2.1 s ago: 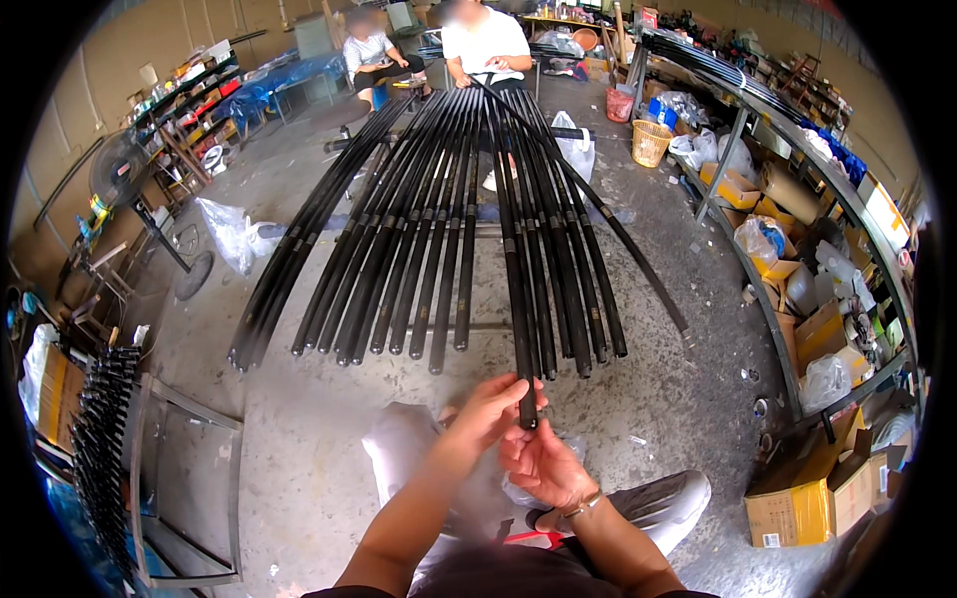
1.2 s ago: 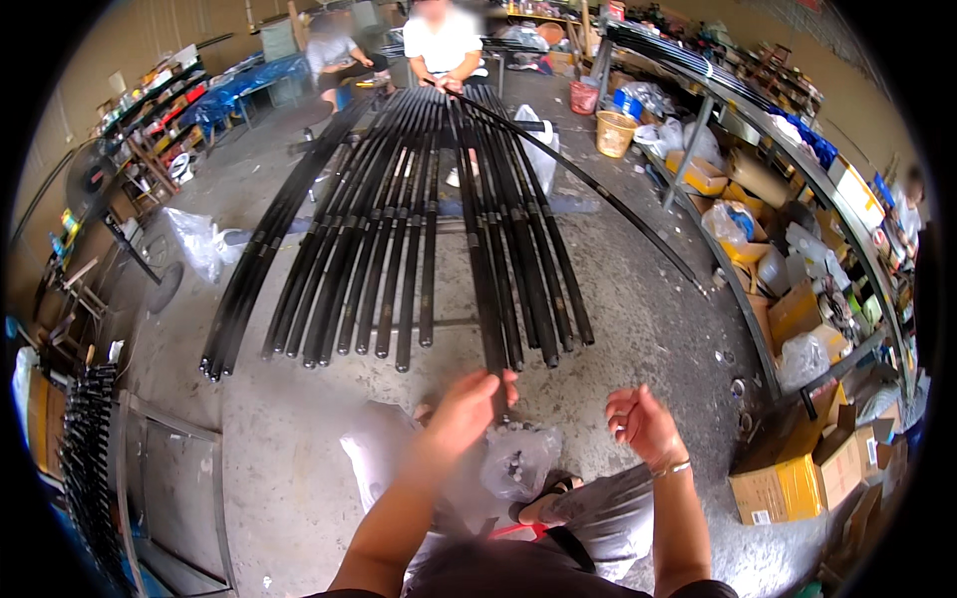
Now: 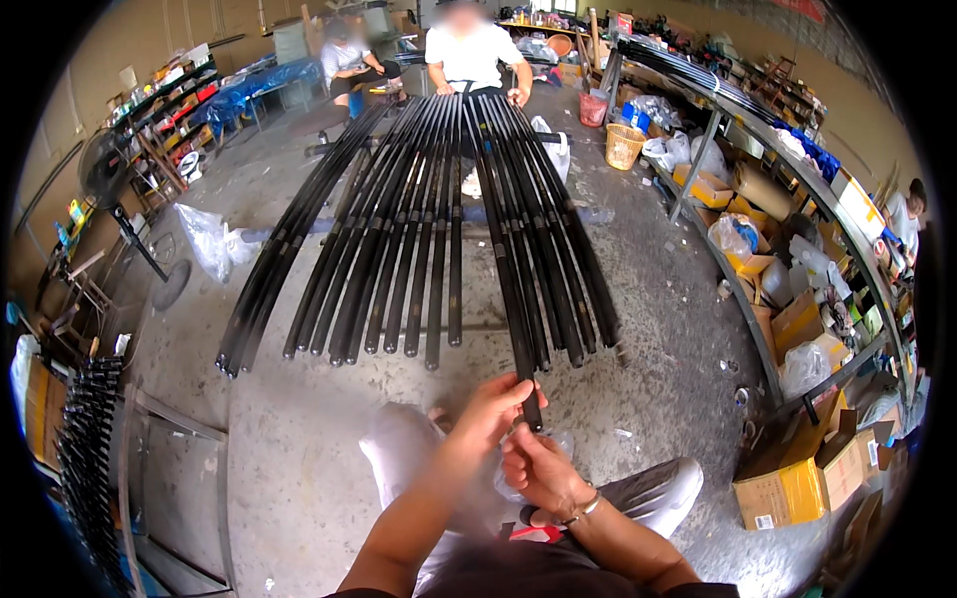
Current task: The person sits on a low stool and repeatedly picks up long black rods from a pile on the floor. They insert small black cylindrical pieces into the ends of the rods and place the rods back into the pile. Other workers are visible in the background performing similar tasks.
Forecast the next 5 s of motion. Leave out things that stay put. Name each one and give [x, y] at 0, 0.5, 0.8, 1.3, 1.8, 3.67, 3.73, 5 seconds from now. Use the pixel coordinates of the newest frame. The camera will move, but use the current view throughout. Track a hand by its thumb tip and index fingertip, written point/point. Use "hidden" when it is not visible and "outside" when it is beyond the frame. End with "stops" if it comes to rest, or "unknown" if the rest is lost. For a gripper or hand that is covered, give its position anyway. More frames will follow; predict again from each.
long black rod: [495, 244] [497, 243] [494, 246] [494, 245] [498, 245] [501, 245] [498, 246] [517, 226]
right hand: [531, 425]/[501, 447] [548, 413]/[516, 432] [550, 410]/[515, 426] [547, 410]/[515, 423] [551, 408]/[517, 423] [543, 408]/[513, 421] [542, 407]/[511, 420] [534, 432]/[508, 436]

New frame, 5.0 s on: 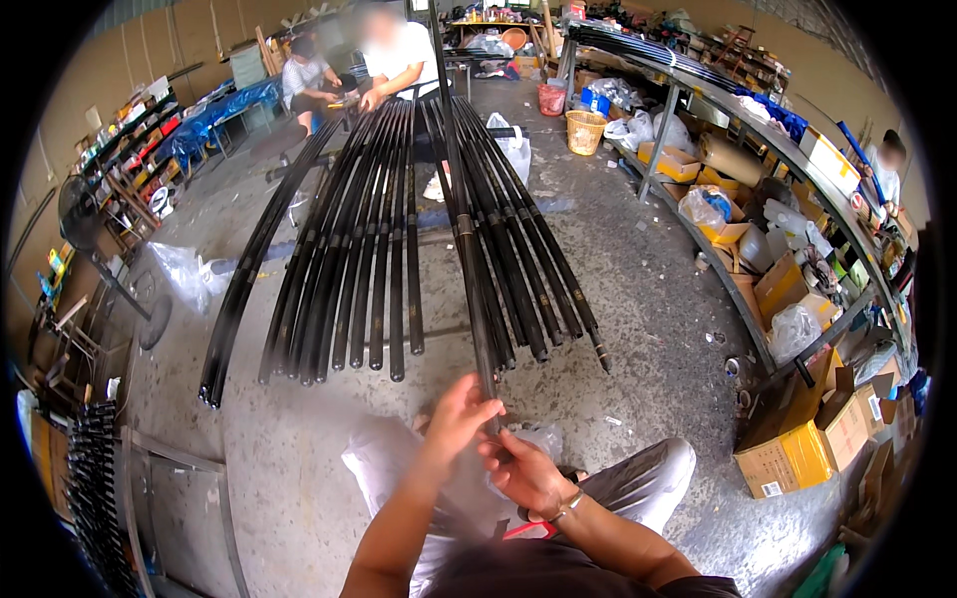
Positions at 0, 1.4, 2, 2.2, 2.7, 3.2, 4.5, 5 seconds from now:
long black rod: [411, 224] [411, 224] [411, 224] [411, 224] [439, 251] stops
left hand: [498, 402]/[492, 378] [508, 312]/[474, 298] [429, 377]/[439, 370] [400, 346]/[420, 336] [456, 375]/[472, 373] [465, 372]/[479, 376] stops
right hand: [507, 431]/[482, 437] [535, 458]/[529, 457] [529, 461]/[527, 465] [526, 458]/[521, 461] [487, 408]/[459, 426] [490, 407]/[462, 429] [498, 412]/[469, 426] [501, 409]/[467, 425]

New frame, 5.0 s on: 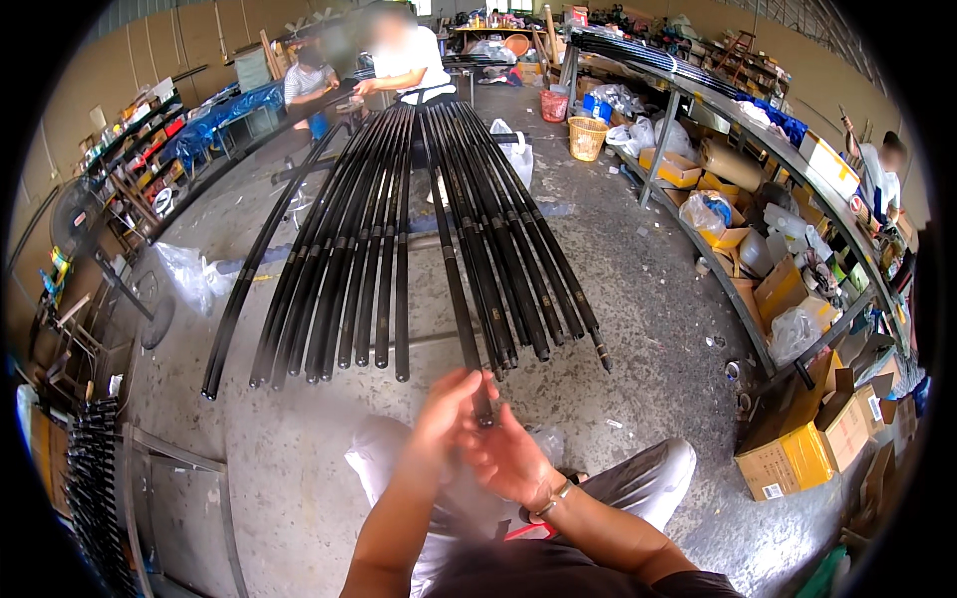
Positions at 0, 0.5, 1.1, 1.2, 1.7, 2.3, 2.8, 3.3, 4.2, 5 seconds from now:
long black rod: [447, 251] [451, 248] [444, 250] [449, 247] [448, 245] [455, 255] [466, 238] [447, 243] [447, 235] [447, 235]
long black rod: [401, 239] [401, 239] [401, 239] [401, 239] [401, 239] [401, 239] [401, 239] [401, 239] [401, 239] [423, 246]
left hand: [476, 373]/[489, 378] [477, 373]/[489, 378] [468, 372]/[478, 378] [471, 372]/[481, 378] [470, 370]/[481, 374] [488, 397]/[487, 393] [493, 391]/[496, 388] [478, 363]/[483, 364] [408, 370]/[411, 350] [438, 347]/[455, 347]
right hand: [506, 407]/[472, 423] [511, 405]/[473, 425] [496, 402]/[466, 418] [497, 403]/[467, 420] [495, 403]/[472, 419] [497, 428]/[475, 434] [505, 428]/[486, 430] [503, 436]/[490, 437] [531, 471]/[529, 473] [526, 456]/[521, 461]

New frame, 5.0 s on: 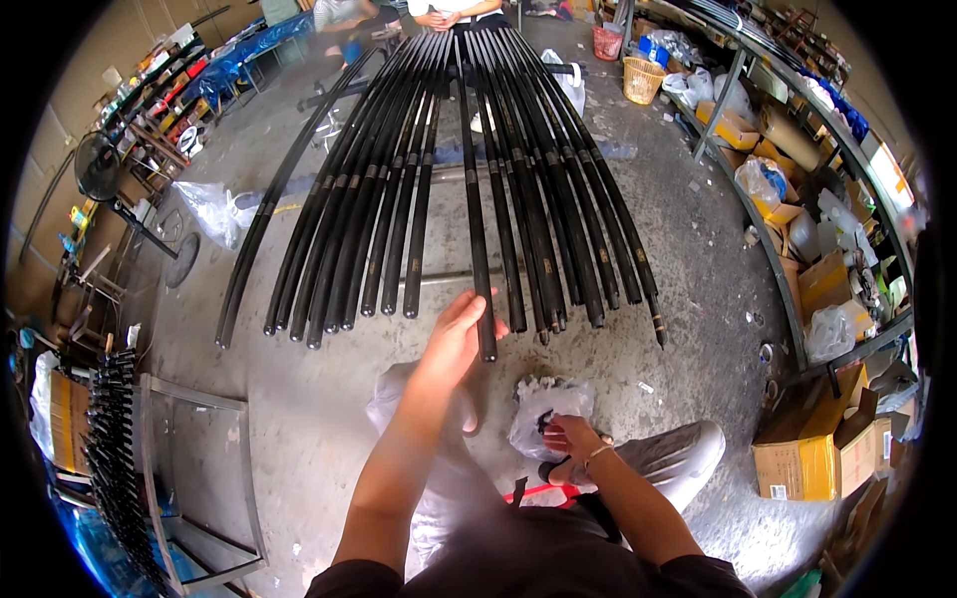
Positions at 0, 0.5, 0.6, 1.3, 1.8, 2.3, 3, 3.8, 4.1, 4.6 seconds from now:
long black rod: [471, 178] [474, 180] [473, 182] [482, 189] [483, 189] [477, 188] [482, 190] [481, 189] [486, 194] [479, 180]
left hand: [481, 296]/[499, 295] [502, 305]/[514, 314] [502, 305]/[516, 314] [517, 317]/[527, 327] [513, 313]/[524, 323] [513, 316]/[523, 325] [512, 318]/[522, 327] [508, 316]/[515, 324] [515, 332]/[512, 339] [519, 331]/[509, 336]
right hand: [557, 414]/[550, 418] [527, 343]/[484, 360] [528, 350]/[485, 368] [534, 373]/[506, 395] [543, 373]/[506, 393] [541, 372]/[502, 391] [535, 378]/[501, 394] [533, 378]/[507, 396] [531, 386]/[506, 398] [532, 386]/[504, 398]

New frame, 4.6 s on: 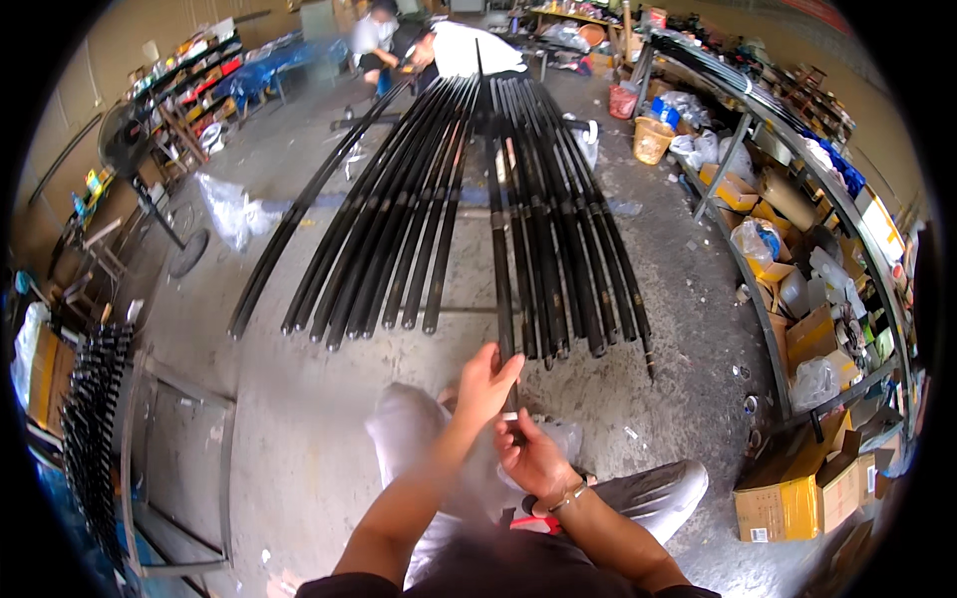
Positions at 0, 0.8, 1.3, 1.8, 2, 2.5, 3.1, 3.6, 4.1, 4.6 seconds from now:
long black rod: [453, 197] [453, 197] [453, 197] [479, 208] [474, 208] [461, 211] [465, 217] stops
left hand: [520, 360]/[511, 364] [512, 300]/[510, 314] [428, 333]/[448, 326] [462, 317]/[481, 319] [475, 313]/[489, 328] [480, 317]/[493, 329] [486, 326]/[491, 340] stops
right hand: [528, 411]/[502, 420] [534, 465]/[526, 461] [541, 470]/[538, 471] [512, 409]/[486, 421] [495, 366]/[454, 380] [497, 374]/[471, 387] [503, 373]/[465, 388] stops

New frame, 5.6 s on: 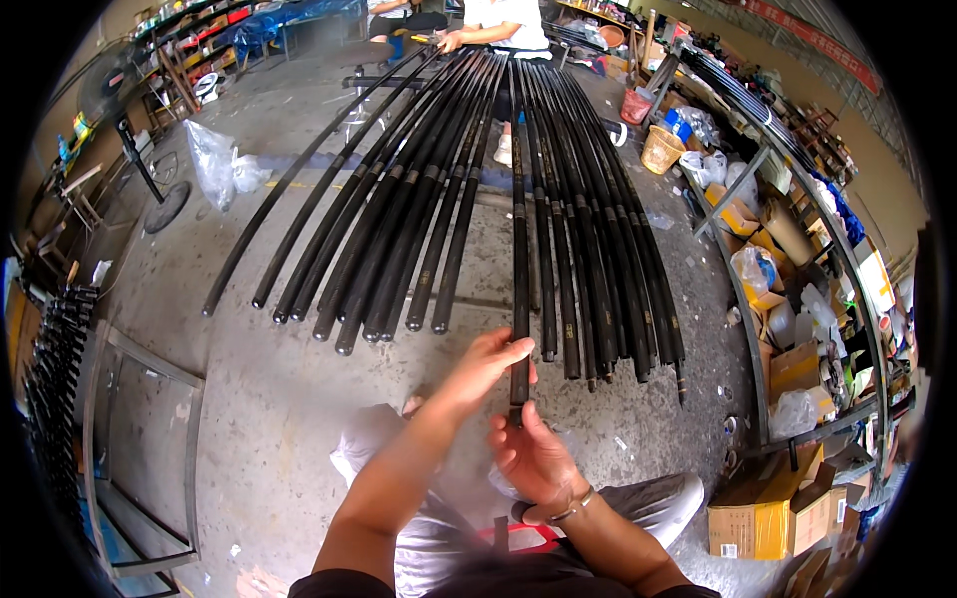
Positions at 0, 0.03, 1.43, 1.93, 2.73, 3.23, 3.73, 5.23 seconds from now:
long black rod: [519, 211] [519, 211] [532, 189] [524, 192] stops
long black rod: [474, 176] [474, 176] [474, 176] [474, 176] [505, 203] stops
left hand: [529, 341]/[531, 352] [528, 339]/[530, 352] [534, 313]/[530, 327] [496, 298]/[513, 309] [506, 329]/[523, 328] [512, 333]/[519, 334] stops
right hand: [541, 401]/[506, 413] [540, 401]/[506, 413] [516, 426]/[502, 423] [529, 449]/[515, 448] [522, 385]/[480, 396] [520, 391]/[491, 408] stops

